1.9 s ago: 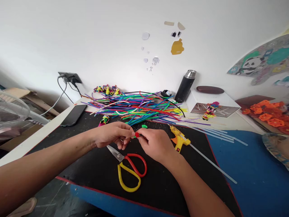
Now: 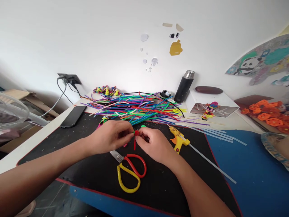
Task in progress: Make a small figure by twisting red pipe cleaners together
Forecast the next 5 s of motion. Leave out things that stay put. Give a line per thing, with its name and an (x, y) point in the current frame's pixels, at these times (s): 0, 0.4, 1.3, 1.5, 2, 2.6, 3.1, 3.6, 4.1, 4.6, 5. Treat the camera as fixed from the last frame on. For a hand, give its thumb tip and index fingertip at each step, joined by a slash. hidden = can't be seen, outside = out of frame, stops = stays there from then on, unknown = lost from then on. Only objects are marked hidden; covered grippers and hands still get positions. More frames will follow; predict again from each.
small red and green pipe cleaner figure: (136, 133) (137, 131) (134, 138) (131, 147) (130, 155) (133, 143) (136, 133) (137, 127) (136, 128) (135, 132) (137, 131)
left hand: (132, 136)/(130, 139) (133, 134)/(130, 137) (134, 139)/(126, 144) (130, 149)/(121, 152) (126, 154)/(119, 159) (129, 143)/(125, 146) (136, 135)/(132, 139) (139, 129)/(133, 133) (135, 131)/(132, 134) (135, 134)/(129, 140) (140, 134)/(131, 139)
right hand: (136, 137)/(138, 143) (135, 137)/(135, 142) (133, 143)/(136, 148) (132, 151)/(134, 154) (134, 149)/(134, 151) (136, 141)/(137, 144) (140, 136)/(139, 138) (140, 133)/(139, 136) (137, 132)/(137, 136) (134, 134)/(134, 135) (137, 133)/(134, 138)

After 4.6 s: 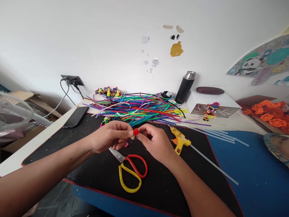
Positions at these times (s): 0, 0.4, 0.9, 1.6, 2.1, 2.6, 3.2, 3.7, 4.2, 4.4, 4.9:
left hand: (136, 134)/(131, 140) (141, 134)/(133, 139) (140, 134)/(131, 140) (139, 132)/(133, 140) (139, 129)/(135, 131) (137, 129)/(138, 129) (134, 137)/(143, 131) (134, 134)/(140, 131) (140, 130)/(136, 134) (140, 135)/(136, 135) (138, 137)/(137, 137)
right hand: (135, 134)/(136, 135) (138, 134)/(135, 138) (135, 135)/(135, 139) (136, 133)/(136, 140) (137, 130)/(134, 136) (141, 127)/(142, 140) (140, 128)/(147, 142) (141, 127)/(146, 141) (140, 129)/(143, 144) stops

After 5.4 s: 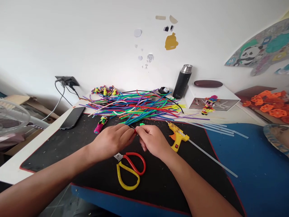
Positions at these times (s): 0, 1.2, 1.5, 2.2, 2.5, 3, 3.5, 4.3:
left hand: (134, 135)/(131, 139) (135, 130)/(131, 132) (135, 130)/(131, 133) (132, 129)/(128, 129) (134, 130)/(129, 130) (135, 132)/(131, 132) (134, 132)/(130, 133) (136, 129)/(131, 130)
right hand: (136, 127)/(142, 142) (135, 126)/(141, 142) (134, 127)/(139, 142) (136, 124)/(136, 133) (135, 126)/(135, 131) (134, 129)/(136, 132) (133, 130)/(136, 133) (134, 126)/(138, 129)

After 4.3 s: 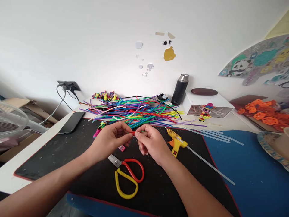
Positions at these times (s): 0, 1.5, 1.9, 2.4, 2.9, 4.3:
left hand: (136, 134)/(131, 135) (138, 133)/(132, 133) (137, 132)/(132, 133) (137, 133)/(132, 134) (137, 132)/(132, 133) (138, 130)/(135, 130)
right hand: (134, 132)/(137, 135) (136, 130)/(140, 133) (135, 131)/(139, 134) (135, 131)/(139, 134) (136, 130)/(140, 134) (138, 127)/(142, 131)

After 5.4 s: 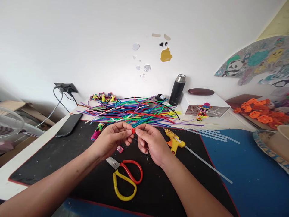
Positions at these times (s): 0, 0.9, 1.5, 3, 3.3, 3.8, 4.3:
small red and green pipe cleaner figure: (133, 131) (131, 134) (129, 136) (132, 130) (138, 127) (138, 127) (136, 130)
left hand: (133, 131)/(132, 130) (132, 134)/(129, 135) (130, 136)/(129, 137) (132, 131)/(131, 131) (138, 127)/(137, 127) (139, 126)/(138, 127) (137, 129)/(135, 130)
right hand: (136, 128)/(138, 132) (133, 132)/(137, 136) (132, 134)/(133, 136) (136, 128)/(136, 132) (138, 127)/(141, 130) (139, 125)/(142, 129) (136, 128)/(140, 132)

